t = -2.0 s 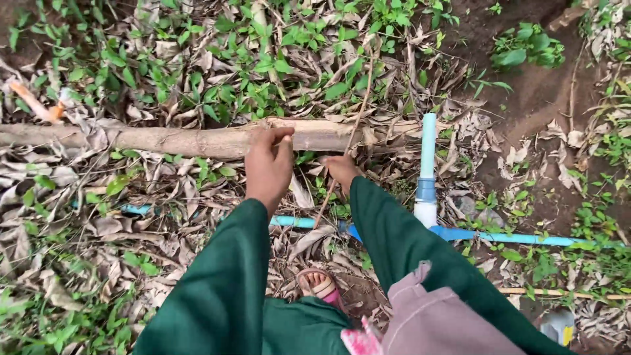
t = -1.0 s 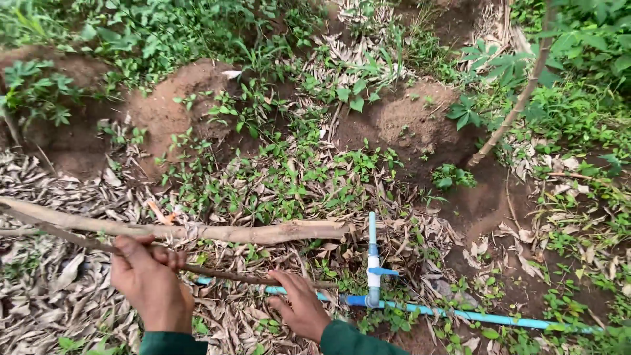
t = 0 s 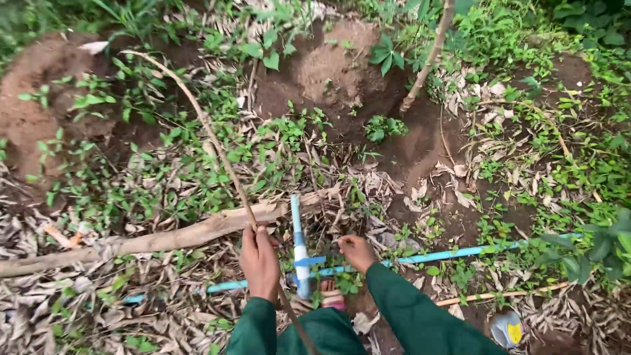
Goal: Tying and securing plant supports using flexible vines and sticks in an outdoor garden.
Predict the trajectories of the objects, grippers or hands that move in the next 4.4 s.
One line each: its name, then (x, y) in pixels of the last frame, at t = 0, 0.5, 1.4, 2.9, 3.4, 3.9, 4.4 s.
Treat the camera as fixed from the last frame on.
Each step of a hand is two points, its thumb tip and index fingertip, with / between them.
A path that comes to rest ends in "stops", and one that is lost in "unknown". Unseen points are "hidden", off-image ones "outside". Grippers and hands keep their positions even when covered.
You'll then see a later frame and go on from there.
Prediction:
long thin curved stick: (237, 182) (302, 168) (452, 108) outside outside (387, 324) outside
dry twig with dead leaves: (340, 202) (325, 210) (506, 224) outside hidden hidden hidden
left hand: (261, 231)/(268, 232) (312, 196)/(312, 194) (443, 256)/(433, 235) outside outside (445, 307)/(413, 287) outside
right hand: (340, 242)/(339, 242) (312, 224)/(323, 228) (525, 264)/(522, 249) outside outside (533, 330)/(520, 328) outside

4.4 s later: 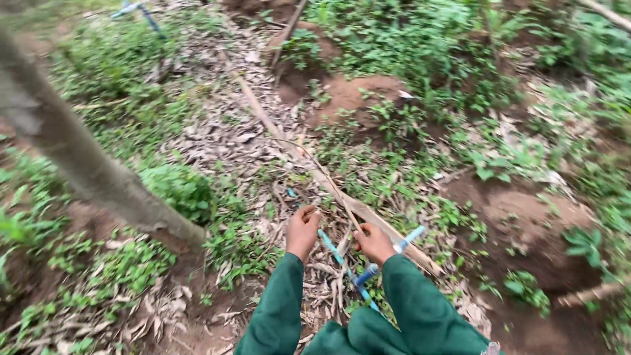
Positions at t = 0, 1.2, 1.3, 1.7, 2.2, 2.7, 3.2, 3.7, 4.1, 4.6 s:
long thin curved stick: (323, 173) (184, 37) (167, 31) outside outside outside outside outside outside outside
left hand: (318, 215)/(312, 208) (193, 52)/(185, 55) (190, 39)/(184, 47) outside outside outside outside outside outside outside
right hand: (355, 233)/(355, 233) (243, 63)/(243, 72) (233, 57)/(234, 67) (214, 52)/(216, 50) (185, 35)/(186, 36) outside outside outside outside outside

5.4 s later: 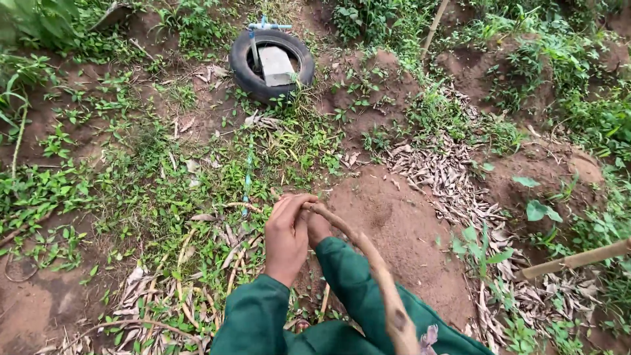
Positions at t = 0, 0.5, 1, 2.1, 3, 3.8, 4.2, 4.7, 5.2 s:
long thin curved stick: (365, 245) (302, 136) outside outside outside outside outside outside outside
left hand: (304, 212)/(313, 199) (220, 87)/(225, 77) outside outside outside outside outside outside outside
right hand: (287, 206)/(284, 209) (238, 114)/(227, 112) (184, 16)/(188, 17) outside outside outside outside outside outside

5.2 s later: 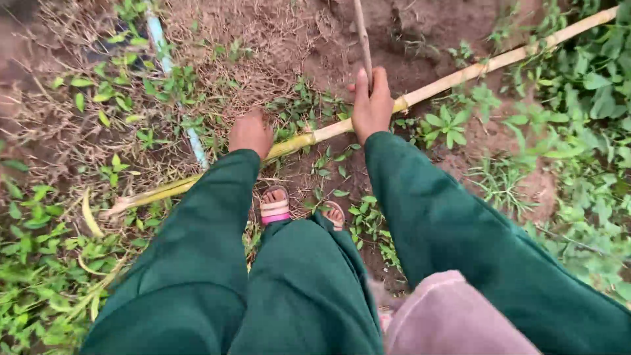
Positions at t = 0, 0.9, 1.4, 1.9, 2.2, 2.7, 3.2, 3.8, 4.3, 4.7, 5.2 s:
long thin curved stick: (362, 30) outside outside hidden hidden hidden outside outside outside outside hidden
yellow-green bamboo pole: (360, 121) (520, 76) (546, 54) outside outside outside outside outside outside outside outside
left hand: (270, 131)/(263, 122) (317, 156)/(321, 98) (527, 24)/(536, 49) unknown
right hand: (359, 74)/(361, 84) (549, 50)/(558, 75) outside/(629, 11) outside outside outside outside outside outside outside outside

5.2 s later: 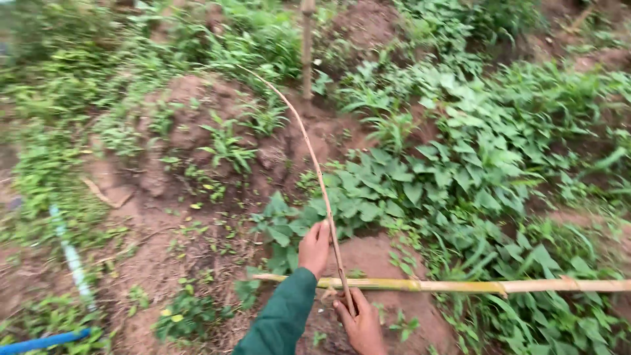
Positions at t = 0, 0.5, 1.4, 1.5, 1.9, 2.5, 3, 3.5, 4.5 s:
long thin curved stick: (317, 168) outside (159, 98) (215, 99) (349, 201) (362, 251) (380, 256) (386, 243) outside
yellow-green bamboo pole: (463, 287) (463, 287) (463, 287) (463, 287) (463, 287) (417, 296) (422, 297) (440, 294) hidden
left hand: (327, 227)/(330, 228) outside/(4, 322) (122, 156)/(131, 156) (158, 152)/(166, 153) (258, 241)/(263, 240) (282, 283)/(286, 280) (335, 276)/(340, 272) (349, 259)/(355, 249) (8, 34)/(50, 39)
right hand: (336, 302)/(341, 297) (26, 354)/(50, 340) (124, 178)/(130, 183) (152, 185)/(157, 191) (274, 242)/(273, 251) (315, 277)/(321, 278) (360, 274)/(365, 277) (363, 257)/(367, 264) (26, 51)/(34, 52)

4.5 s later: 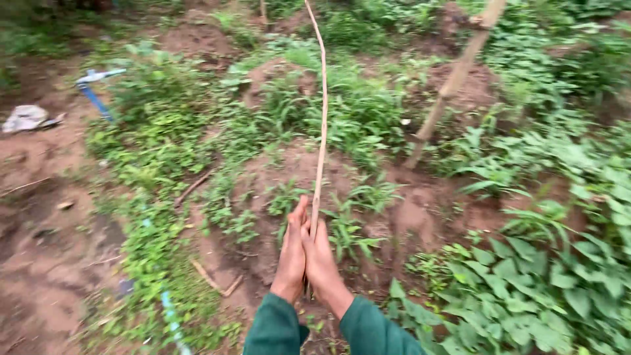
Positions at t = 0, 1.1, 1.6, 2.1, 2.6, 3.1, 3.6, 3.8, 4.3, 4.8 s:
long thin curved stick: (323, 128) (128, 110) (145, 142) (146, 156) (155, 135) (165, 144) (148, 85) (125, 49) (42, 34) outside
short dark brown stick: (195, 186) (195, 186) (195, 186) (195, 186) (197, 171) (189, 173) (199, 153) (199, 153) (199, 153) hidden
left hand: (292, 215)/(304, 199) (106, 149)/(118, 152) (66, 116)/(72, 118) (82, 123)/(86, 126) (102, 113)/(106, 115) (97, 102)/(101, 104) (98, 64)/(101, 66) (81, 37)/(85, 39) (63, 39)/(69, 46) outside
right hand: (302, 229)/(299, 222) (146, 149)/(152, 152) (156, 158)/(164, 161) (162, 162)/(167, 164) (163, 133)/(169, 135) (175, 142)/(179, 144) (166, 89)/(170, 91) (144, 65)/(151, 69) (107, 40)/(107, 48) (106, 28)/(115, 28)

